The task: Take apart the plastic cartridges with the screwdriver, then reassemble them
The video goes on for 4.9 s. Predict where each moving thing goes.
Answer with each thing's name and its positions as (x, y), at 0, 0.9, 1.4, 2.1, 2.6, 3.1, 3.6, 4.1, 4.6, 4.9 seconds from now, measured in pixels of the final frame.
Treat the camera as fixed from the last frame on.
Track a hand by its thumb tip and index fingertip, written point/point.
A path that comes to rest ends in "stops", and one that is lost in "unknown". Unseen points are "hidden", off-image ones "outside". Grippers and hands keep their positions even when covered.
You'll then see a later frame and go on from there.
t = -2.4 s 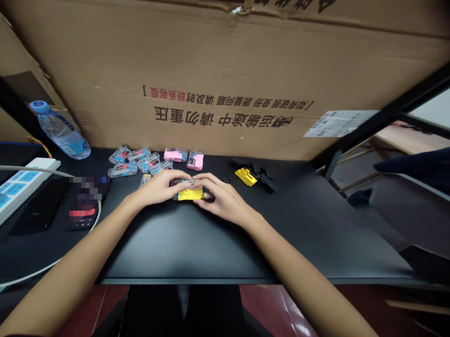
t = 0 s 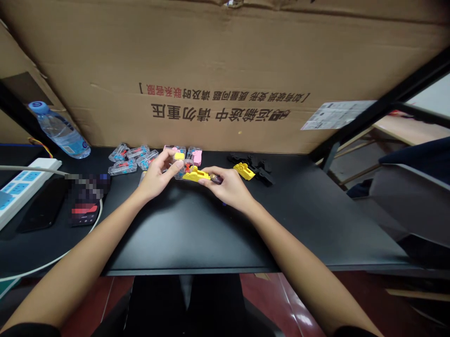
clear cartridge with yellow cap: (180, 166) (186, 188) (186, 188) (188, 190) (188, 189) (190, 190) (188, 189) (190, 190) (189, 189) (188, 186)
yellow plastic cartridge cover: (197, 175) (202, 193) (204, 197) (205, 196) (205, 194) (207, 195) (206, 196) (206, 197) (206, 197) (205, 193)
small purple screwdriver: (214, 177) (212, 190) (231, 183) (222, 178) (223, 176) (223, 173) (223, 177) (221, 177) (218, 174) (222, 177)
left hand: (183, 161)/(181, 163) (203, 204)/(203, 189) (202, 204)/(204, 191) (202, 204)/(203, 190) (203, 202)/(202, 188) (203, 203)/(203, 188) (203, 203)/(203, 189) (203, 204)/(202, 190) (203, 204)/(203, 189) (203, 200)/(202, 186)
right hand: (200, 180)/(199, 174) (201, 201)/(207, 197) (230, 162)/(214, 176) (216, 159)/(214, 181) (218, 154)/(213, 178) (212, 159)/(214, 176) (207, 165)/(221, 182) (204, 166)/(218, 182) (208, 162)/(216, 176) (207, 164)/(216, 182)

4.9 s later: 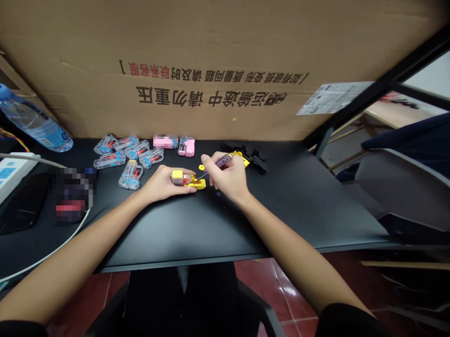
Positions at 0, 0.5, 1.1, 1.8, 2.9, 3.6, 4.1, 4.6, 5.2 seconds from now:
clear cartridge with yellow cap: (181, 178) (180, 178) (180, 176) (177, 172) (172, 168) (154, 154) (159, 158) stops
yellow plastic cartridge cover: (198, 183) (197, 183) (196, 180) (193, 177) (187, 168) (175, 149) (179, 153) stops
small purple screwdriver: (215, 167) (213, 167) (212, 169) (222, 170) (208, 170) (203, 169) (201, 176) (200, 174) (194, 175)
small yellow disc: (201, 168) (201, 168) (201, 168) (201, 168) (201, 168) (201, 168) (184, 173) stops
left hand: (196, 191)/(195, 177) (196, 191)/(195, 177) (195, 188)/(193, 175) (194, 185)/(190, 170) (187, 175)/(186, 162) (180, 155)/(171, 147) (182, 159)/(176, 151) stops
right hand: (199, 153)/(209, 172) (197, 154)/(208, 173) (195, 159)/(204, 178) (212, 155)/(214, 176) (194, 163)/(201, 179) (198, 167)/(191, 166) (198, 177)/(185, 174) (191, 179)/(192, 177) (190, 176)/(188, 177)

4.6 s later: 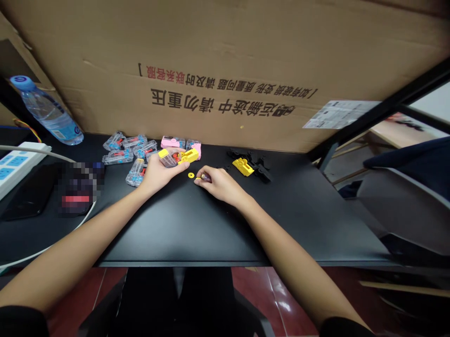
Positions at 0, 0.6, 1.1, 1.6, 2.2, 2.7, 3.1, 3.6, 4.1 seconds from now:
small purple screwdriver: (205, 177) (199, 177) (199, 179) (200, 179) (218, 170) stops
small yellow disc: (191, 175) (190, 175) (191, 175) (191, 175) (205, 172) stops
small yellow disc: (198, 179) (193, 177) (192, 176) (193, 176) (210, 168) stops
right hand: (196, 181)/(197, 180) (195, 178)/(193, 179) (192, 180)/(191, 176) (193, 181)/(192, 178) (211, 171)/(212, 170) (208, 173)/(207, 172) stops

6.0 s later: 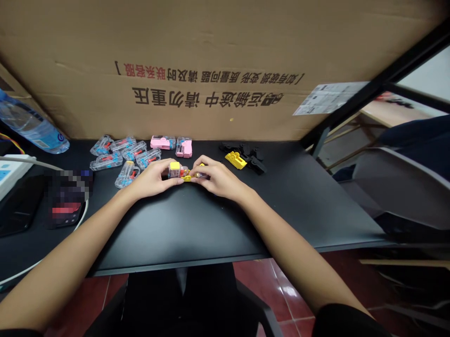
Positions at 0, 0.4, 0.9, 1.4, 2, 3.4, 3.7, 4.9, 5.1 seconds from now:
clear cartridge with yellow cap: (177, 170) (177, 171) (178, 172) (175, 170) (175, 163) (171, 176) (170, 177) hidden hidden
yellow plastic cartridge cover: (189, 178) (190, 179) (192, 182) (194, 180) (199, 180) (227, 158) stops
small purple screwdriver: (201, 175) (200, 175) (203, 175) (204, 172) (211, 172) (235, 150) (229, 153) (193, 171) (195, 180)
clear cartridge with pink cover: (184, 147) (184, 147) (184, 147) (184, 147) (184, 147) (184, 147) (184, 147) (180, 151) (176, 165)
left hand: (185, 181)/(183, 172) (186, 180)/(183, 174) (186, 182)/(183, 175) (184, 178)/(181, 174) (180, 169)/(179, 148) (180, 175)/(182, 163) (176, 174)/(180, 170) (162, 169)/(171, 168) (170, 173)/(178, 159)
right hand: (193, 179)/(189, 180) (194, 179)/(190, 181) (192, 177)/(189, 180) (194, 175)/(197, 180) (201, 173)/(202, 179) (226, 148)/(228, 154) (220, 151)/(222, 158) (188, 170)/(182, 161) (188, 178)/(180, 176)

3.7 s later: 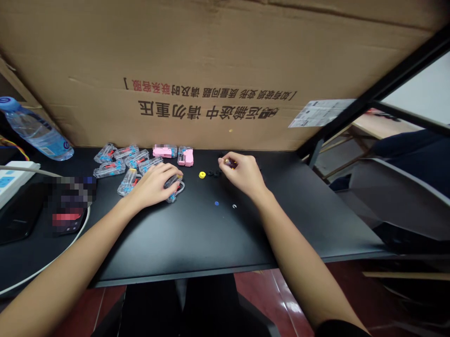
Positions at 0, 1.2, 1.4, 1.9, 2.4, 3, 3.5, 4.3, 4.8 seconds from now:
clear cartridge with yellow cap: (174, 185) hidden hidden hidden hidden (149, 182) stops
small purple screwdriver: (230, 163) (194, 179) (197, 189) (197, 192) (193, 196) (211, 181) (220, 174) (206, 189) (206, 189)
clear cartridge with pink cover: (186, 156) (182, 160) (178, 173) (181, 185) (181, 189) (180, 171) (175, 171) (183, 190) (183, 191)
left hand: (178, 182)/(182, 179) (164, 177)/(173, 176) (172, 181)/(180, 168) (180, 194)/(188, 172) (183, 194)/(189, 176) (172, 159)/(180, 168) (169, 154)/(172, 160) (191, 203)/(182, 191) (188, 203)/(186, 187)
right hand: (221, 161)/(223, 167) (189, 178)/(184, 170) (189, 187)/(182, 184) (189, 195)/(182, 184) (189, 197)/(179, 181) (198, 178)/(196, 174) (198, 173)/(198, 174) (194, 196)/(191, 195) (195, 197)/(191, 196)

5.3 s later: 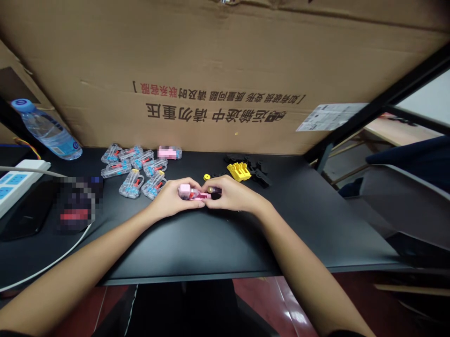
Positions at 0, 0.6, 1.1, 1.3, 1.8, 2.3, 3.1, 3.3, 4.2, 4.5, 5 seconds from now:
small purple screwdriver: (214, 191) (223, 182) (221, 180) stops
left hand: (205, 204)/(202, 193) (203, 206)/(201, 191) (202, 206)/(202, 191) (202, 206)/(202, 191) (201, 205)/(201, 192) (201, 201)/(199, 188) (198, 198)/(198, 186) stops
right hand: (205, 201)/(202, 199) (221, 162)/(208, 184) (209, 162)/(211, 184) (210, 160)/(212, 183) (210, 161)/(210, 181) (214, 160)/(211, 180) (208, 163)/(208, 184) (208, 163)/(206, 184) (209, 166)/(205, 186) (210, 162)/(207, 180) (207, 163)/(206, 184)

